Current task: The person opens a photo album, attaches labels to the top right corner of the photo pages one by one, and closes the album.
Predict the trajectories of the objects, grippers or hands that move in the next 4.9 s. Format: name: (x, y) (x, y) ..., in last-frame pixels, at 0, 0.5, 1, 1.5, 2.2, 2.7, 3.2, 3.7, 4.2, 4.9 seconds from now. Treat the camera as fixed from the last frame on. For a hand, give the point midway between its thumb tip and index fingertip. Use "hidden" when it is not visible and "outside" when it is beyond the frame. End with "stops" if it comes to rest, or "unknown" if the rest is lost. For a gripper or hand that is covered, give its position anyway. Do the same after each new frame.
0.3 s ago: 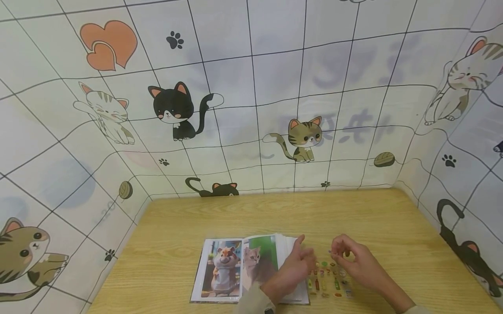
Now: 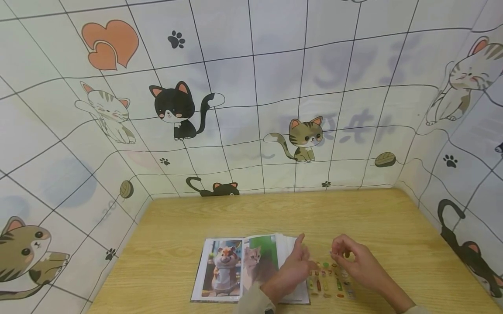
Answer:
small sticker label: (330, 253) (328, 254) (321, 253) (302, 248) (275, 239) stops
left hand: (314, 249) (311, 246) (287, 247) (277, 261) (281, 275) stops
right hand: (335, 254) (333, 254) (324, 251) (307, 246) (281, 234) (279, 237) stops

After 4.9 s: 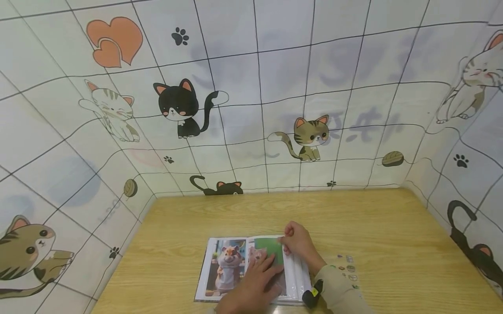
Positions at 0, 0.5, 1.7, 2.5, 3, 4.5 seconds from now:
photo album: (253, 270) (253, 270) (254, 270) (253, 268) (255, 267) (276, 268)
left hand: (286, 278) (260, 256) (204, 250) (205, 242) (210, 239) (261, 233)
right hand: (285, 239) (285, 238) (291, 254) stops

